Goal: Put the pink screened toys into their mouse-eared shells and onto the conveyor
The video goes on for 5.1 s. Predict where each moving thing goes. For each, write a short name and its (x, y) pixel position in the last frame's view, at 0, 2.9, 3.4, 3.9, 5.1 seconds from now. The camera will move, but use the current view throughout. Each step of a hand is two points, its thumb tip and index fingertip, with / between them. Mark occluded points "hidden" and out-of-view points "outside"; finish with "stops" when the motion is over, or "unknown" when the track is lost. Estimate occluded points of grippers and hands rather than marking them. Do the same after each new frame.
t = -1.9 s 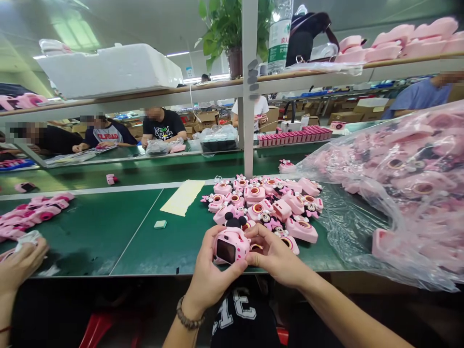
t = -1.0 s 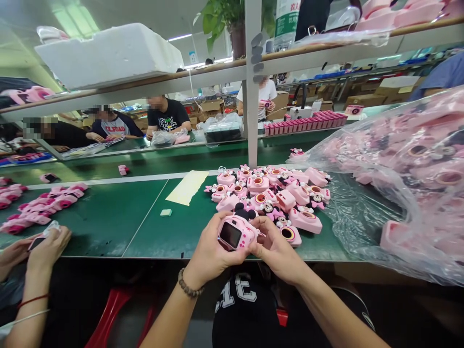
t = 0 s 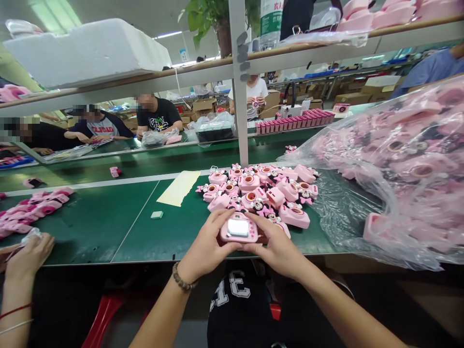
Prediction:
pink mouse-eared shell: hidden hidden hidden (214, 229) (192, 224)
pink mouse-eared shell: (305, 174) (305, 174) (305, 174) (314, 188) hidden
right hand: (246, 246)/(244, 215) (280, 187)/(282, 175) (284, 190)/(286, 178) (288, 190)/(296, 180) unknown

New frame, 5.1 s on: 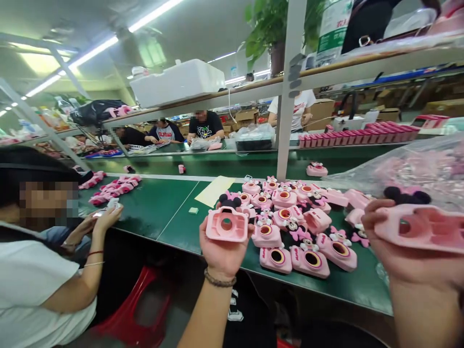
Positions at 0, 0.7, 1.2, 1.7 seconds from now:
pink mouse-eared shell: (227, 224) (237, 241) stops
left hand: (209, 215)/(224, 207) (242, 240)/(235, 223) stops

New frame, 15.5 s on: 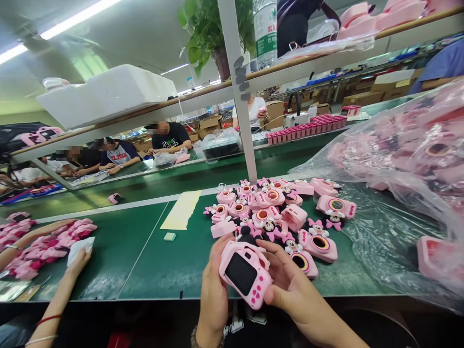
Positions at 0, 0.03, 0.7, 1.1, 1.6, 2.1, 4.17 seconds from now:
pink mouse-eared shell: (246, 253) (247, 254) (256, 266) (258, 260) (254, 249) (253, 248) (236, 235)
pink toy camera with screen: (244, 275) (245, 276) (244, 266) (247, 262) (250, 253) (249, 253) (232, 242)
left hand: (214, 251)/(229, 241) (218, 257)/(230, 242) (253, 281)/(234, 242) (259, 279)/(236, 241) (261, 265)/(239, 232) (257, 266)/(236, 230) (220, 263)/(215, 242)
right hand: (265, 294)/(254, 246) (263, 293)/(256, 249) (257, 280)/(263, 260) (262, 266)/(268, 267) (264, 255)/(268, 254) (261, 254)/(258, 246) (244, 254)/(246, 226)

